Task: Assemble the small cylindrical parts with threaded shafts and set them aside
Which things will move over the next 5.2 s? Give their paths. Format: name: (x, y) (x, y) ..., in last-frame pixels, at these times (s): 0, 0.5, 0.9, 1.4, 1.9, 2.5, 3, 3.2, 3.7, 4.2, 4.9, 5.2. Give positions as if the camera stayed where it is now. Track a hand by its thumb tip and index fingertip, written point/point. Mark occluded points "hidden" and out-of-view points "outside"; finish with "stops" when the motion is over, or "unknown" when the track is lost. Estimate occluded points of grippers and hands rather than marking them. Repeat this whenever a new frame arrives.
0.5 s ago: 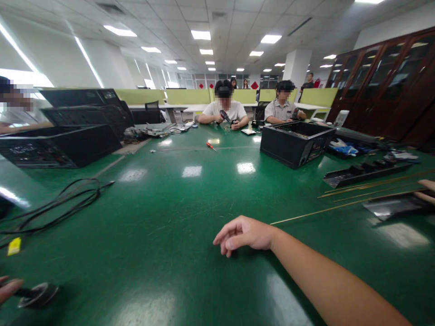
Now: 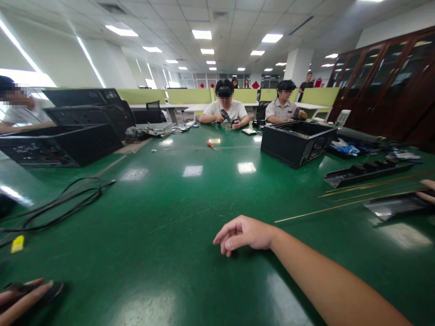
small metal cylinder with threaded shaft: hidden hidden (224, 239) (217, 235) (217, 235) (216, 234) (216, 234) (216, 234) (216, 233) (215, 232) (214, 230) (213, 229)
right hand: (224, 250)/(214, 245) (223, 250)/(215, 241) (237, 206)/(234, 213) (226, 240)/(223, 232) (224, 241)/(223, 236) (224, 240)/(225, 236) (225, 240)/(225, 236) (225, 239)/(226, 236) (226, 238)/(227, 234) (227, 236)/(228, 234) (228, 233)/(229, 232) (229, 232)/(230, 231)

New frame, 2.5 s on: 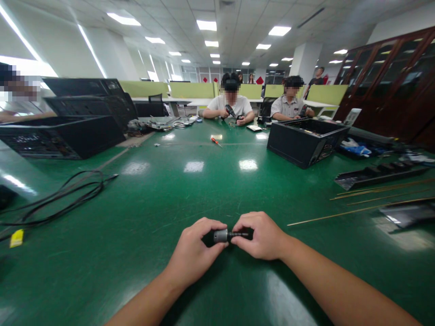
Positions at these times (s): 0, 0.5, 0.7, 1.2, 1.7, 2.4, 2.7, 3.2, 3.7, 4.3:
small metal cylinder with threaded shaft: (225, 235) (225, 235) (225, 235) (224, 234) (223, 233) (222, 230) (221, 230) (220, 228) stops
left hand: (223, 242)/(226, 230) (223, 240)/(226, 230) (223, 240)/(226, 230) (223, 239)/(225, 229) (221, 238)/(224, 228) (220, 237)/(222, 226) (218, 235)/(220, 225) (217, 234)/(219, 222) stops
right hand: (234, 242)/(234, 238) (234, 241)/(235, 237) (235, 241)/(235, 237) (236, 240)/(237, 236) (236, 238)/(237, 235) (238, 235)/(238, 233) (238, 233)/(239, 232) (239, 232)/(240, 230) stops

